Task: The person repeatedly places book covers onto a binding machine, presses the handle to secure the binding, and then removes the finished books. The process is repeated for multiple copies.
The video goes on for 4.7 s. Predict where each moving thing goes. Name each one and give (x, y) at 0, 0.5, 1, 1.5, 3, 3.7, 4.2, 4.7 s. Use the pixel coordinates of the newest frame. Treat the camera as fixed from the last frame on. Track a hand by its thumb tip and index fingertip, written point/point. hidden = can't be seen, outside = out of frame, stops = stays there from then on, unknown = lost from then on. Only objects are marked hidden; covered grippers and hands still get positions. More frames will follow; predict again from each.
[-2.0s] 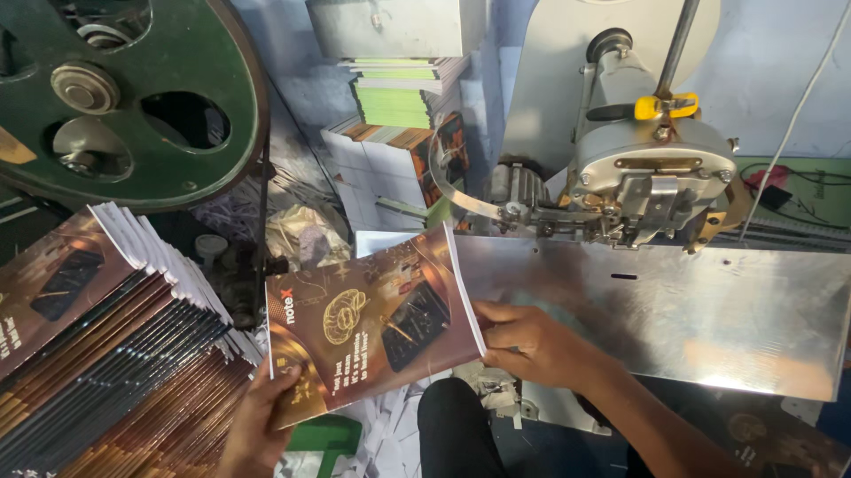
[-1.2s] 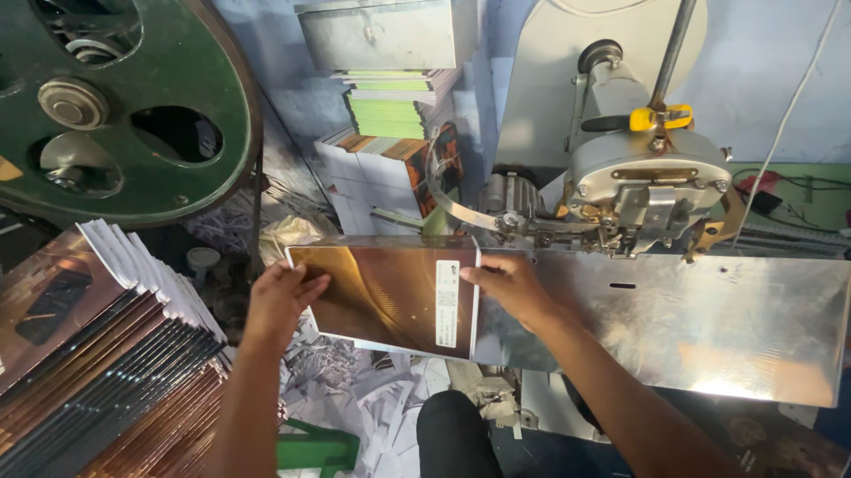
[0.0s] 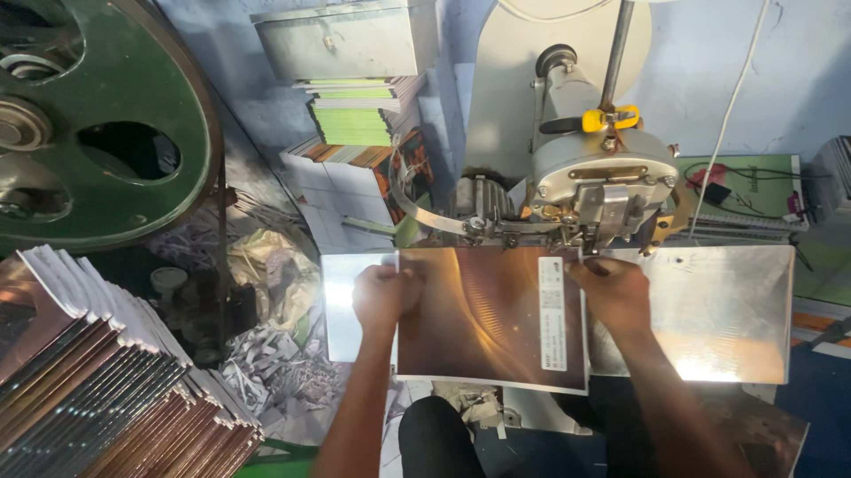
brown noteX notebook: (492, 316) (524, 312) (531, 315) (546, 314) (644, 318) (663, 319) (682, 317) (797, 310)
left hand: (407, 274)/(393, 275) (440, 271)/(426, 270) (448, 271)/(434, 270) (463, 276)/(463, 264) (550, 293)/(553, 269) (563, 295)/(563, 273) (565, 318)/(571, 279) (564, 325)/(565, 280)
right hand: (571, 265)/(580, 266) (597, 277)/(618, 237) (607, 283)/(613, 242) (607, 278)/(623, 234) (593, 282)/(617, 240) (614, 284)/(627, 245) (696, 295)/(673, 227) (822, 280)/(807, 264)

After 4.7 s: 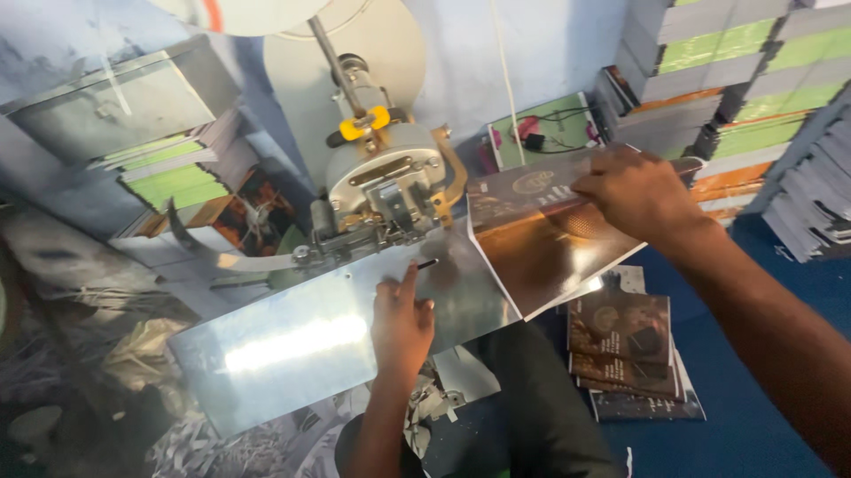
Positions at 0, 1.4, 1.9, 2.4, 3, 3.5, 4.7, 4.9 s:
brown noteX notebook: (565, 228) (594, 318) stops
left hand: (430, 306)/(413, 266) (434, 304)/(409, 265) (434, 302)/(413, 264) (422, 310)/(410, 272) (286, 360)/(280, 357) outside outside outside
right hand: (589, 193)/(575, 184) (670, 347)/(664, 325) (639, 234)/(631, 204) (499, 253)/(489, 223) (378, 305)/(356, 282) (345, 309)/(330, 268) (313, 348)/(303, 319) (210, 413)/(211, 378)

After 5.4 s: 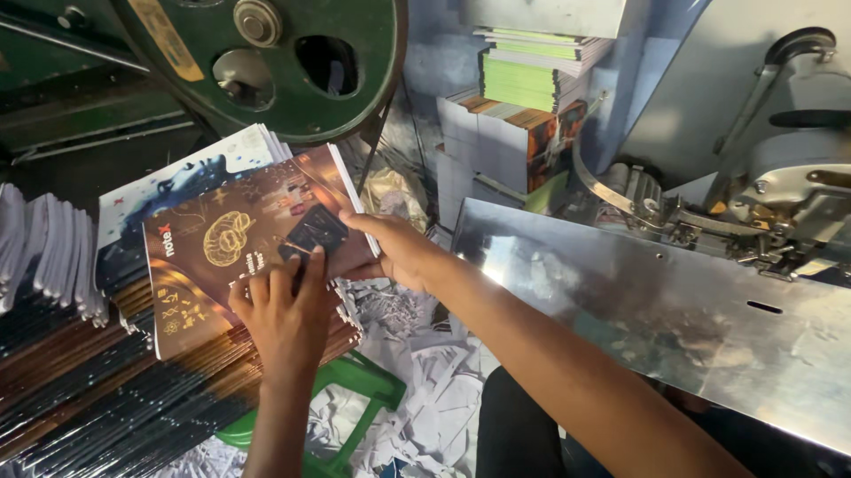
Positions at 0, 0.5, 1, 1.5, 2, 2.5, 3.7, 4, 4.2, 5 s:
brown noteX notebook: (253, 246) (340, 258) (470, 262) (519, 272) (515, 275) (474, 267) (501, 256) (517, 261) (527, 268) (612, 294)
left hand: (328, 287)/(318, 253) (377, 274)/(362, 247) (436, 234)/(429, 192) (432, 240)/(413, 222) (415, 316)/(416, 298) (409, 336)/(406, 315) (417, 218)/(425, 209) (447, 211)/(452, 204) (463, 214)/(467, 204) (530, 234)/(520, 240)
right hand: (349, 217)/(337, 227) (432, 261)/(423, 245) (549, 280)/(539, 257) (602, 302)/(595, 280) (597, 303)/(587, 281) (583, 286)/(570, 261) (568, 259)/(574, 263) (594, 245)/(596, 264) (603, 253)/(617, 278) (703, 281)/(720, 308)

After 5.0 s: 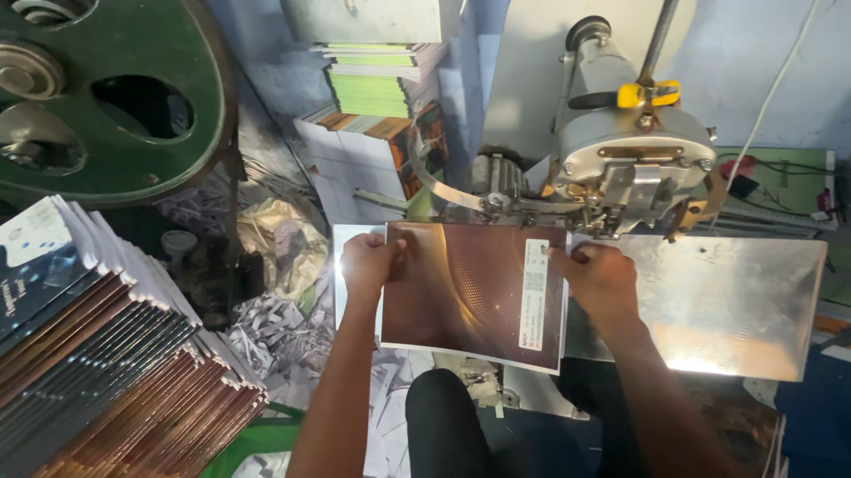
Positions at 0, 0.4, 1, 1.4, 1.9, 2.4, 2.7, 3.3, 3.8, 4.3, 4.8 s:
brown noteX notebook: (475, 292) (510, 295) (538, 297) (550, 298) (565, 299) (604, 303) (607, 303) (669, 304) (685, 306) stops
left hand: (400, 245)/(394, 253) (433, 244)/(421, 251) (461, 247)/(444, 250) (463, 238)/(450, 241) (483, 266)/(483, 244) (521, 267)/(526, 243) (523, 267)/(525, 242) (569, 281)/(579, 248) (581, 279)/(594, 252) stops
right hand: (551, 254)/(570, 274) (593, 258)/(606, 274) (622, 270)/(628, 230) (636, 274)/(644, 231) (642, 268)/(657, 227) (624, 275)/(649, 221) (626, 277)/(652, 221) (622, 275)/(644, 226) (639, 275)/(664, 230) (644, 278)/(662, 238) (676, 286)/(667, 238)

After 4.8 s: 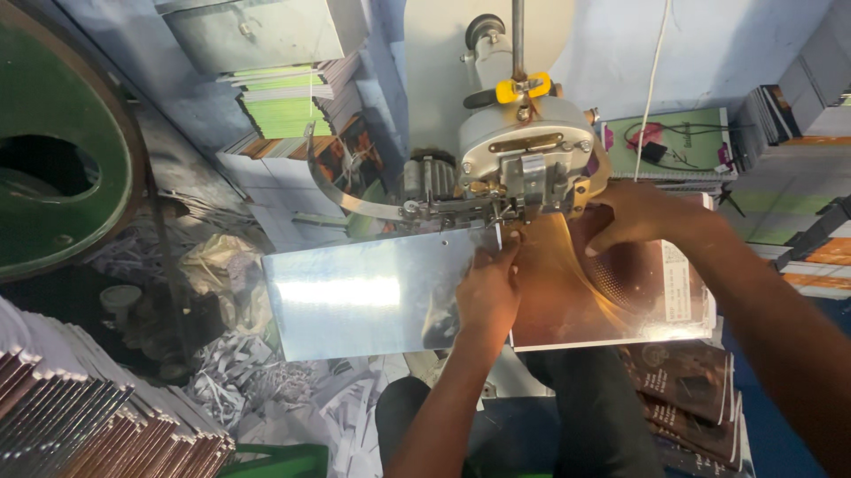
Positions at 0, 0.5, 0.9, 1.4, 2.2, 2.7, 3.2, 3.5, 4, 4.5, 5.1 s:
brown noteX notebook: (609, 272) (625, 271) (691, 255) (796, 236) (802, 303) (723, 339) (670, 373) stops
left hand: (512, 270)/(520, 235) (524, 275)/(524, 233) (520, 279)/(519, 240) (521, 285)/(518, 239) (520, 286)/(517, 243) (519, 286)/(515, 242) (522, 285)/(518, 241) (519, 284)/(516, 240) (514, 284)/(517, 245) (418, 310)/(411, 277) (68, 371)/outside
right hand: (596, 253)/(583, 209) (638, 250)/(609, 190) (697, 217)/(692, 197) outside (834, 322)/(828, 312) (766, 363)/(746, 326) (780, 248)/(771, 216) (712, 221)/(713, 194) (571, 264)/(565, 240) (459, 274)/(447, 242) (418, 278)/(409, 238)

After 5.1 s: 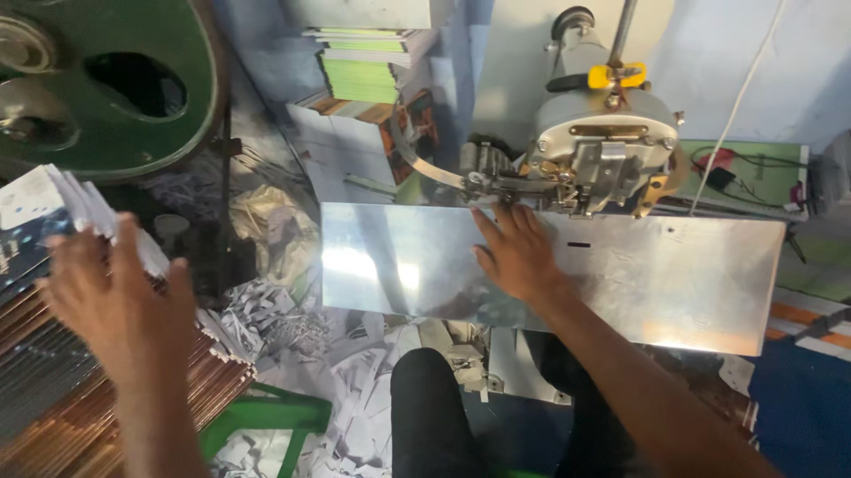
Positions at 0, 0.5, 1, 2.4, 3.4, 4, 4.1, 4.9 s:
blue and white notebook with a face on the cover: (24, 236) (36, 226) (65, 217) (152, 207) (169, 247) (213, 269) (253, 273) (417, 274)
left hand: (171, 259)/(121, 227) (81, 284)/(48, 286) (92, 278)/(83, 281) (151, 273)/(146, 263) (212, 312)/(207, 298) (285, 323)/(285, 302) (328, 335)/(318, 304) (375, 230)/(369, 200)
right hand: (476, 251)/(476, 210) (476, 248)/(478, 207) (479, 247)/(480, 206) (417, 261)/(422, 231) (252, 237)/(250, 248) (318, 257)/(314, 241) (357, 261)/(350, 243) (492, 272)/(483, 253)

